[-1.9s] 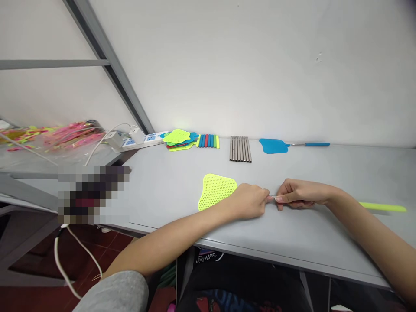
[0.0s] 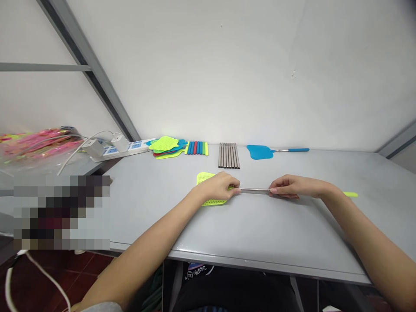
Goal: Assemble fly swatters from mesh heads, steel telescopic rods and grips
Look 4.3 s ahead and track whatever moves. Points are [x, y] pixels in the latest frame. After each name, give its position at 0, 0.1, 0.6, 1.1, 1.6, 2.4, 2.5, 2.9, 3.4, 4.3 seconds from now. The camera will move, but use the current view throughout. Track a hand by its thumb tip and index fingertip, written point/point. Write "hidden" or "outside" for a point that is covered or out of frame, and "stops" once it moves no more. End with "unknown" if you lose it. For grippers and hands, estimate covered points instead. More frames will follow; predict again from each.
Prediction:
neon yellow fly swatter with steel telescopic rod: [261, 191] [261, 191] [258, 192] [260, 195] [261, 197] [260, 199] [260, 200] [259, 197] [264, 188] [263, 185]
left hand: [240, 191]/[234, 196] [240, 191]/[233, 196] [240, 192]/[232, 197] [246, 196]/[236, 201] [249, 198]/[239, 202] [252, 203]/[243, 206] [252, 203]/[243, 206] [254, 199]/[242, 203] [236, 164]/[236, 162] [233, 170]/[233, 170]
right hand: [273, 193]/[278, 200] [271, 193]/[277, 201] [262, 193]/[268, 203] [263, 196]/[273, 206] [265, 198]/[275, 207] [264, 200]/[275, 210] [263, 200]/[275, 210] [262, 195]/[269, 209] [268, 186]/[271, 202] [267, 188]/[270, 197]

